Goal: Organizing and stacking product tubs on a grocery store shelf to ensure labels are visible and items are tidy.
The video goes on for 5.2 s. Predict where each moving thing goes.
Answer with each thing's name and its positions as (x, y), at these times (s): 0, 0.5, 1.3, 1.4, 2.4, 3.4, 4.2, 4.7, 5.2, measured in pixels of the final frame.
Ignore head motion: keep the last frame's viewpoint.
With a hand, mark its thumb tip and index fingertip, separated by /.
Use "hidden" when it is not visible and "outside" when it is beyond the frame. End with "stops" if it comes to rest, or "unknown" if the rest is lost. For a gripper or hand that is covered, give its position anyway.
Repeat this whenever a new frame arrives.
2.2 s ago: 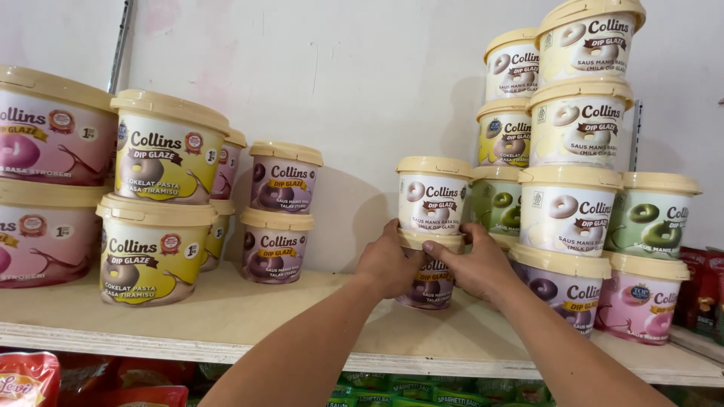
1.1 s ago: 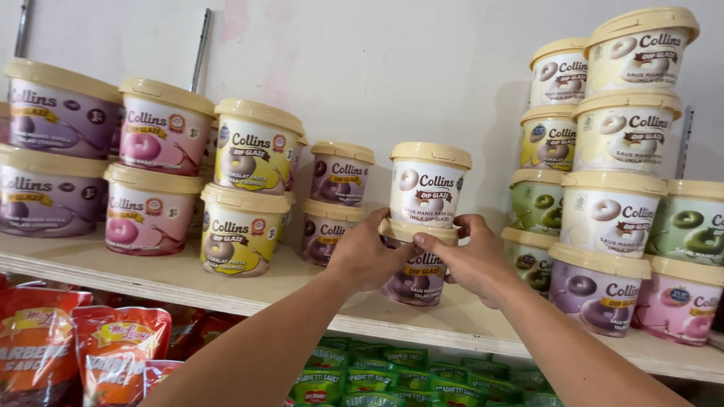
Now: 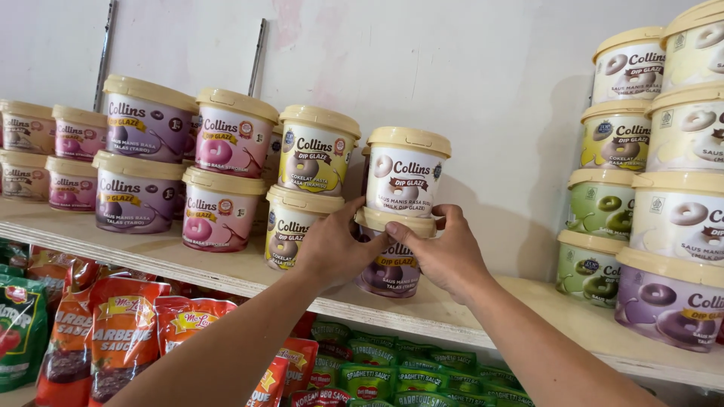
left hand: (394, 238)/(367, 206) (389, 299)/(363, 267) (390, 296)/(364, 268) (390, 295)/(366, 269) (390, 294)/(367, 263) (393, 294)/(364, 259) (395, 249)/(345, 219) (581, 284)/(540, 236) (567, 299)/(517, 257)
right hand: (392, 224)/(434, 216) (394, 279)/(446, 224) (378, 277)/(408, 249) (378, 278)/(408, 252) (382, 275)/(412, 244) (383, 275)/(422, 243) (598, 132)/(641, 103) (670, 98)/outside (664, 81)/outside

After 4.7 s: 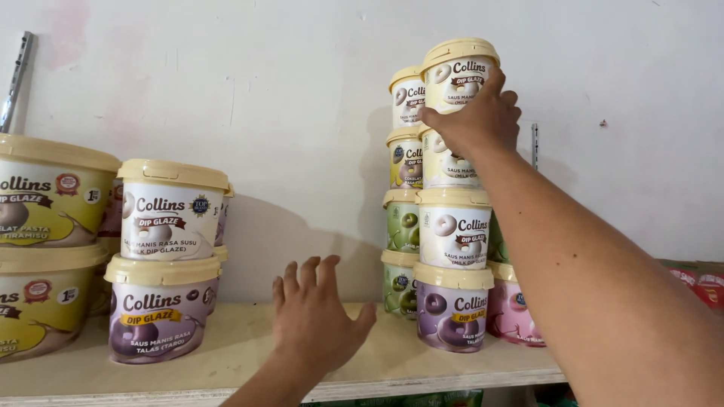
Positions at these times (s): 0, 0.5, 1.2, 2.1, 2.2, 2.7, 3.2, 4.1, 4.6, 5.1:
white Collins milk glaze tub: (459, 77) (463, 70) (470, 50) (340, 140) (319, 193) (281, 272) (268, 296) (264, 308) (265, 292) (262, 282)
left hand: (369, 306)/(331, 260) (368, 323)/(324, 283) (370, 324)/(328, 294) (276, 259)/(279, 272) (235, 259)/(252, 269) (242, 289)/(258, 293) (237, 336)/(238, 321) (244, 335)/(235, 320) (265, 345)/(241, 346) (264, 352)/(231, 358)
right hand: (423, 115)/(497, 70) (425, 100)/(513, 70) (436, 75)/(493, 61) (309, 183)/(379, 126) (283, 232)/(355, 176) (237, 318)/(319, 267) (237, 352)/(308, 298) (284, 332)/(269, 253) (270, 305)/(276, 255) (268, 285)/(270, 249)

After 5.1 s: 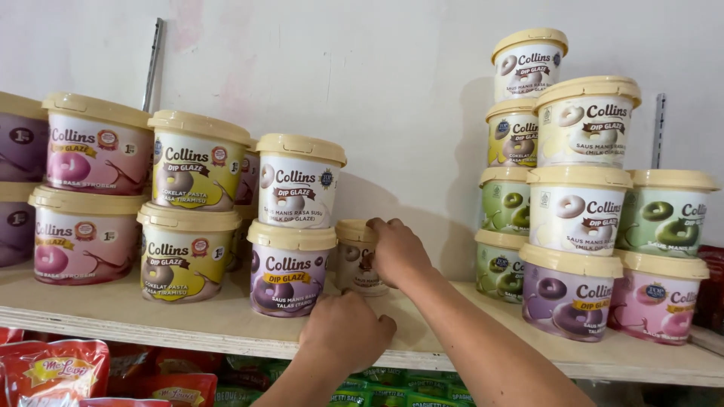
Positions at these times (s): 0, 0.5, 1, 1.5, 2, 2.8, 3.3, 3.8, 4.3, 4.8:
white Collins milk glaze tub: (528, 67) (528, 67) (528, 67) (528, 67) (528, 67) (528, 67) (512, 69) (513, 72) (508, 54) (464, 72)
left hand: (383, 319)/(349, 322) (383, 318)/(351, 320) (381, 318)/(352, 323) (382, 318)/(352, 323) (387, 317)/(358, 327) (417, 317)/(413, 315) (419, 319)/(418, 313) (441, 263)/(405, 207) (427, 279)/(392, 221) (420, 302)/(386, 239)
right hand: (373, 259)/(373, 225) (371, 253)/(369, 224) (379, 246)/(376, 224) (377, 247)/(374, 224) (406, 188)/(420, 152) (494, 94)/(520, 23) (513, 75)/(524, 24) (505, 62)/(530, 30) (510, 35)/(527, 14) (471, 55)/(483, 33)

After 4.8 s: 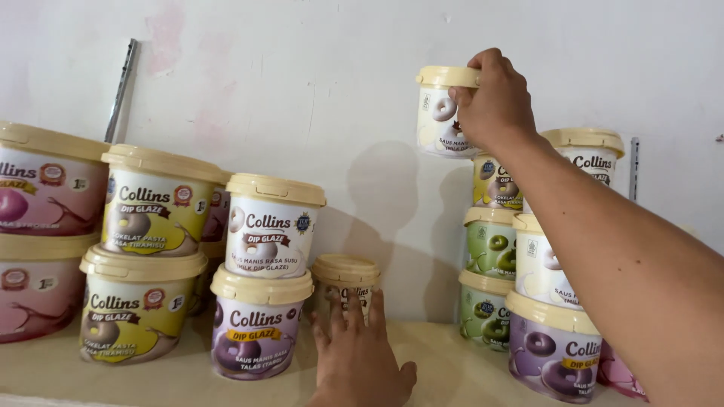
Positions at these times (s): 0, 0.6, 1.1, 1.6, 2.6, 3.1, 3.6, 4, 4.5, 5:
white Collins milk glaze tub: (455, 111) (391, 221) (342, 310) (335, 321) (357, 316) (373, 227) (349, 215) (346, 222) stops
left hand: (407, 367)/(368, 289) (378, 366)/(312, 296) (374, 364)/(298, 308) (350, 367)/(310, 335) (368, 375)/(319, 350) (373, 380)/(311, 346) (371, 373)/(305, 331) (373, 374)/(311, 335) (374, 372)/(315, 340) (372, 371)/(311, 334)
right hand: (462, 93)/(475, 72) (401, 194)/(416, 172) (355, 284)/(370, 260) (341, 316)/(359, 284) (329, 337)/(380, 307) (354, 239)/(376, 226) (330, 222)/(347, 217) (332, 232)/(348, 225) (333, 233)/(359, 231) (333, 261)/(375, 253)

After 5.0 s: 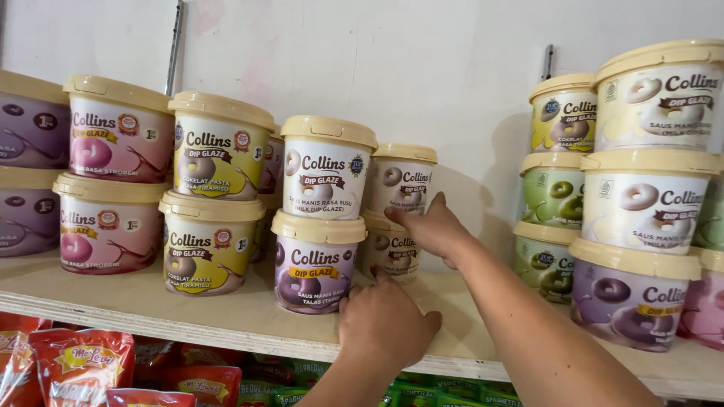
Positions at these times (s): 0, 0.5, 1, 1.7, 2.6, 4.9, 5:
white Collins milk glaze tub: (656, 98) (656, 98) (656, 98) (656, 98) (656, 98) (629, 93) (628, 81)
left hand: (434, 317)/(371, 283) (421, 311)/(380, 309) (419, 319)/(378, 313) (414, 318)/(369, 317) (423, 311)/(385, 316) (716, 129)/(602, 131) (717, 120)/(600, 123)
right hand: (391, 213)/(431, 208) (430, 285)/(456, 261) (455, 336)/(470, 309) (449, 338)/(462, 323) (464, 332)/(480, 334) unknown

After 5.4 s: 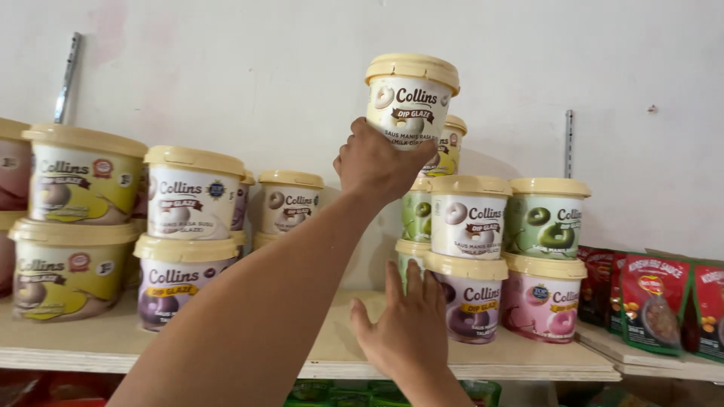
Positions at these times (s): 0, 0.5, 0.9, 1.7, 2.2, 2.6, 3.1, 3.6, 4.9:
white Collins milk glaze tub: (409, 104) (273, 169) (256, 222) (255, 273) (244, 289) (233, 305) (237, 295) (243, 297) (250, 308)
left hand: (433, 149)/(375, 139) (310, 215)/(256, 193) (302, 268)/(235, 224) (285, 315)/(224, 295) (285, 332)/(221, 309) (287, 338)/(222, 313) (281, 345)/(219, 310) (288, 336)/(218, 306) (259, 266)/(258, 255)
right hand: (357, 303)/(394, 264) (317, 278)/(353, 244) (287, 272)/(319, 242) (297, 332)/(317, 274) (304, 253)/(333, 235) (213, 202)/(271, 180) (247, 204)/(298, 188) (334, 234)/(348, 235) (300, 278)/(296, 250)

